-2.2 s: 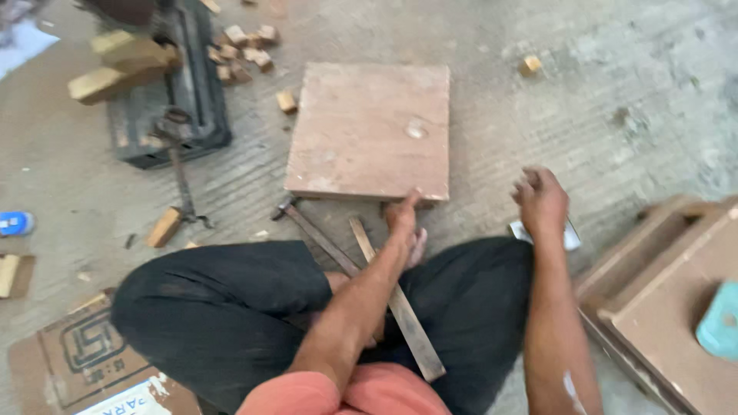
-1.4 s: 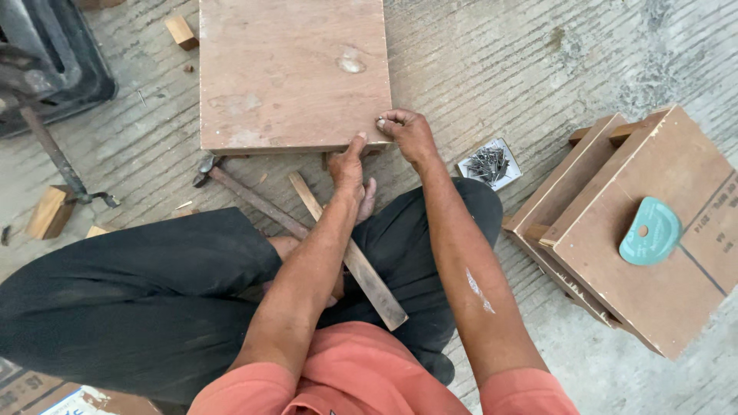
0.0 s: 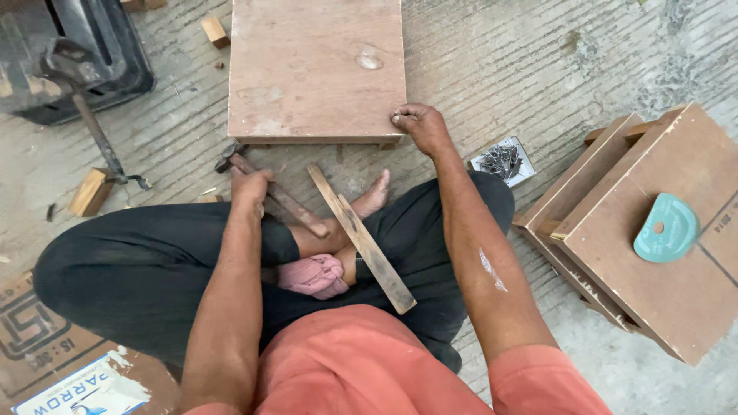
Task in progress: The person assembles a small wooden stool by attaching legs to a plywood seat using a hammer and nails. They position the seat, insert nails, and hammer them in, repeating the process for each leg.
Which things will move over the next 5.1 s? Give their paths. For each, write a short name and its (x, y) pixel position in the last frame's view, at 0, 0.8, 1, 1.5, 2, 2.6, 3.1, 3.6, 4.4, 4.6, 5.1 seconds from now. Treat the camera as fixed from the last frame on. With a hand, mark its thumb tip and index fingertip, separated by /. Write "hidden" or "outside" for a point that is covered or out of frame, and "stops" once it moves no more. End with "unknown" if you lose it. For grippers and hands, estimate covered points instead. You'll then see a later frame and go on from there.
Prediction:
wooden-handled hammer: (271, 190) (333, 182) (366, 169) (366, 165) (337, 177) (336, 175) (331, 166) (336, 169) (300, 28) (370, 153) (365, 154)
left hand: (269, 166)/(234, 151) (337, 186)/(330, 161) (367, 175)/(366, 145) (369, 165)/(368, 142) (339, 179)/(335, 158) (338, 178)/(336, 154) (332, 174)/(330, 152) (339, 172)/(335, 151) (327, 134)/(320, 92) (372, 152)/(372, 127) (373, 151)/(373, 131)
right hand: (394, 120)/(393, 116) (392, 121)/(390, 114) (391, 121)/(392, 115) (393, 122)/(393, 117) (400, 113)/(406, 83) (401, 82)/(384, 84) (398, 81)/(382, 79) stops

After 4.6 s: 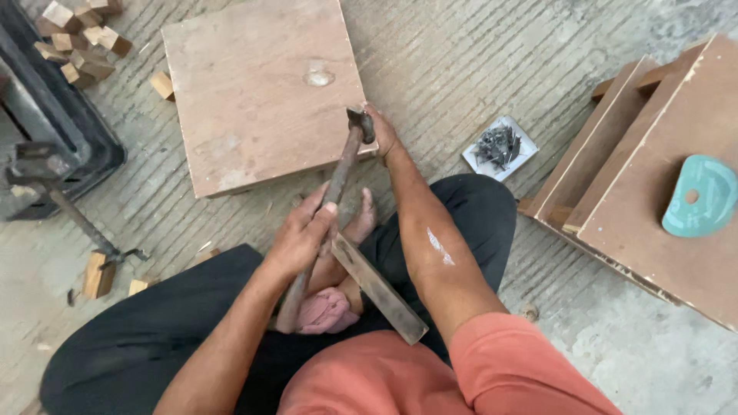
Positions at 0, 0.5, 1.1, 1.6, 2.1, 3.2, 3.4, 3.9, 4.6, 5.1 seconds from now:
square plywood stool seat: (265, 92) (267, 90) (266, 93) (270, 93) (272, 97) (246, 110) (223, 138) (308, 218) (327, 184) (340, 180)
wooden-handled hammer: (331, 202) (326, 202) (286, 154) (272, 120) (309, 191) (183, 240) (198, 226) (213, 216) stops
left hand: (336, 197)/(333, 165) (338, 194)/(336, 167) (278, 211)/(290, 185) (281, 201)/(278, 158) (306, 221)/(300, 191) (192, 234)/(185, 232) (214, 226)/(172, 224) (285, 258)/(260, 212) (281, 225)/(254, 194) (292, 245)/(273, 210)
right hand: (358, 95)/(346, 95) (357, 95)/(348, 90) (350, 97)/(337, 94) (352, 96)/(339, 92) (359, 96)/(343, 95) (344, 106)/(335, 104) (329, 127)/(322, 110) (294, 238)/(342, 182) (508, 153)/(488, 117) (521, 94)/(458, 102)

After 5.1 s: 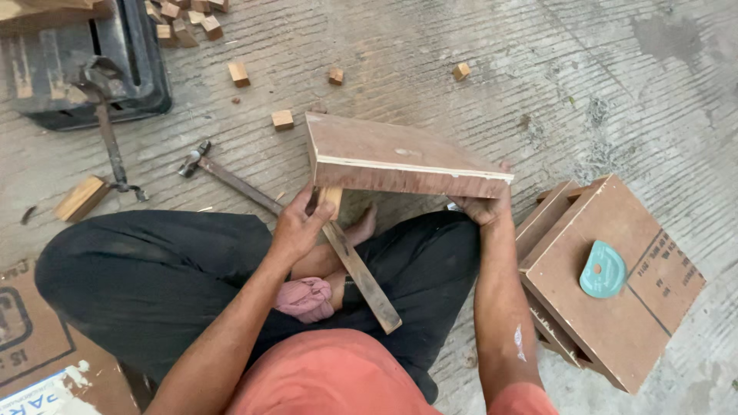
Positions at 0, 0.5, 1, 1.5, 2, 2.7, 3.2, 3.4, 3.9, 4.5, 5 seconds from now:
square plywood stool seat: (404, 157) (375, 189) (371, 193) (363, 192) (415, 136) (377, 118) (370, 126) (376, 122) (368, 129) (363, 129) (372, 125)
short wooden leg block: (116, 229) (116, 229) (116, 229) (116, 229) (116, 229) (116, 229) (116, 229) (116, 229) (116, 229) (116, 211) (117, 193)
left hand: (331, 205)/(318, 179) (305, 191)/(294, 159) (359, 222)/(355, 207) (349, 291)/(351, 272) (362, 179)/(346, 168) (308, 168)/(300, 137) (302, 170)/(281, 143) (283, 194)/(272, 164) (9, 282)/(0, 275) (129, 221)/(121, 223) (114, 215)/(91, 198)
right hand: (510, 161)/(464, 159) (468, 218)/(450, 196) (461, 225)/(441, 205) (458, 224)/(435, 211) (405, 192)/(436, 171) (368, 182)/(344, 183) (368, 184)/(346, 186) (365, 185)/(347, 191) (359, 194)/(351, 196) (362, 195)/(359, 197) (362, 188)/(365, 190)

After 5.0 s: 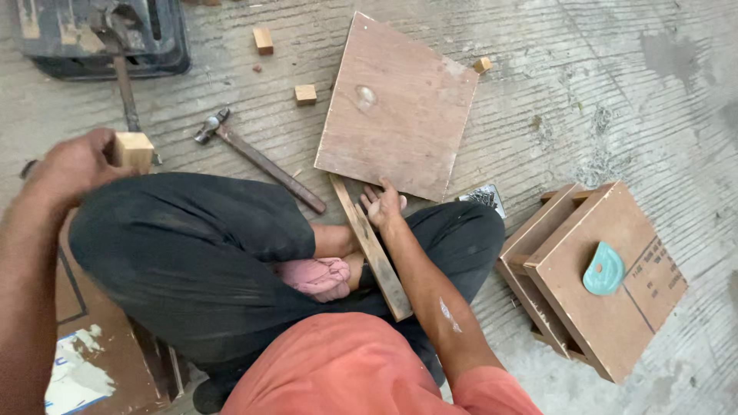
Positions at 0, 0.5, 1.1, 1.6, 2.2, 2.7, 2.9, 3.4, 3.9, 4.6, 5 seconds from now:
square plywood stool seat: (398, 110) (409, 92) (406, 94) (409, 93) (406, 93) (401, 92) (398, 92) (397, 93) (395, 94) (395, 91) (408, 96)
short wooden leg block: (133, 153) (301, 157) hidden hidden hidden hidden hidden hidden hidden hidden hidden
left hand: (133, 176)/(109, 156) (312, 174)/(308, 147) (343, 141)/(322, 102) (338, 155)/(319, 109) (342, 155)/(328, 118) (332, 157)/(332, 139) (327, 155)/(330, 137) (333, 138)/(331, 139) (337, 144)/(334, 143) (346, 138)/(326, 112) (352, 148)/(330, 120)
right hand: (383, 172)/(382, 174) (403, 160)/(391, 158) (403, 163)/(389, 162) (398, 156)/(397, 153) (367, 153)/(357, 151) (365, 145)/(359, 142) (361, 143)/(355, 142) (362, 145)/(353, 144) (366, 145)/(354, 143) (371, 144)/(363, 141) (377, 150)/(368, 147)

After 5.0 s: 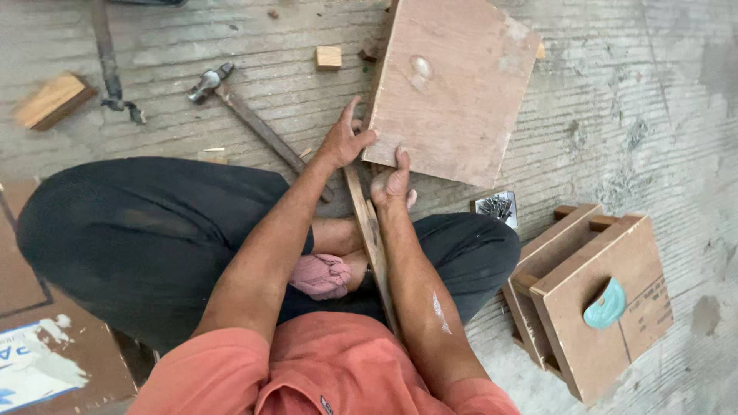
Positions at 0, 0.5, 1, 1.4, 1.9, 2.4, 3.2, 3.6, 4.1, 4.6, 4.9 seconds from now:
square plywood stool seat: (452, 86) (447, 99) (453, 84) (445, 77) (446, 75) (444, 68) (443, 80) (431, 79) (447, 72) (443, 76) (443, 78)
left hand: (375, 137)/(354, 95) (378, 130)/(352, 93) (381, 131)/(356, 98) (386, 131)/(363, 98) (386, 130)/(365, 97) (392, 128)/(371, 99) (380, 127)/(355, 100) (372, 121)/(355, 95) (373, 122)/(367, 100) (369, 121)/(363, 101) (370, 122)/(362, 106)
right hand: (404, 144)/(392, 135) (402, 140)/(392, 133) (402, 144)/(387, 134) (411, 147)/(397, 134) (418, 151)/(406, 138) (411, 151)/(400, 133) (407, 140)/(398, 129) (409, 136)/(398, 134) (509, 223)/(515, 216) (504, 219)/(505, 218) (508, 218)/(503, 218)

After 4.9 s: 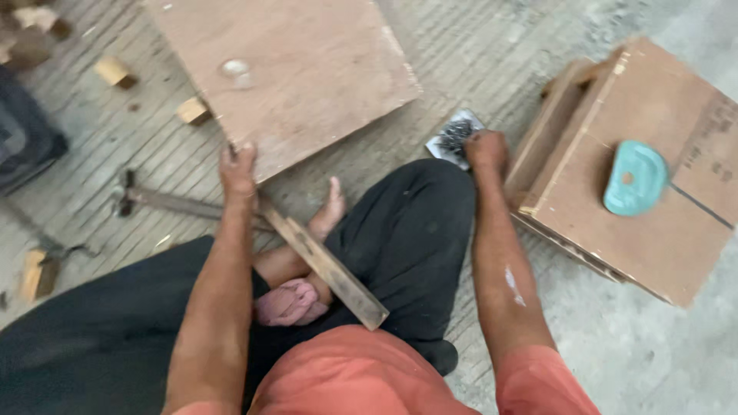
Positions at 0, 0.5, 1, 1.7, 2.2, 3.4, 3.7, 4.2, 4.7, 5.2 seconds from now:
wooden-handled hammer: (187, 205) (187, 205) (187, 205) (187, 205) (187, 205) (186, 230) (230, 259) (247, 243) (247, 240) (253, 240)
small metal nail: hidden (428, 104) (268, 155) (267, 159) (264, 159) (264, 156) (266, 156) (266, 157) (263, 159) hidden
left hand: (249, 146)/(242, 134) (251, 144)/(235, 129) (252, 143)/(232, 128) (254, 143)/(234, 128) (245, 148)/(217, 133) (187, 219)/(185, 210) (236, 253)/(234, 223) (244, 239)/(248, 208) (246, 233)/(252, 212) (253, 229)/(259, 211)
right hand: (476, 139)/(473, 141) (429, 107)/(430, 103) (273, 160)/(268, 152) (269, 162)/(267, 155) (264, 163)/(263, 157) (266, 160)/(265, 153) (266, 160)/(265, 155) (269, 159)/(268, 153) (267, 159)/(263, 154) (313, 147)/(332, 139)

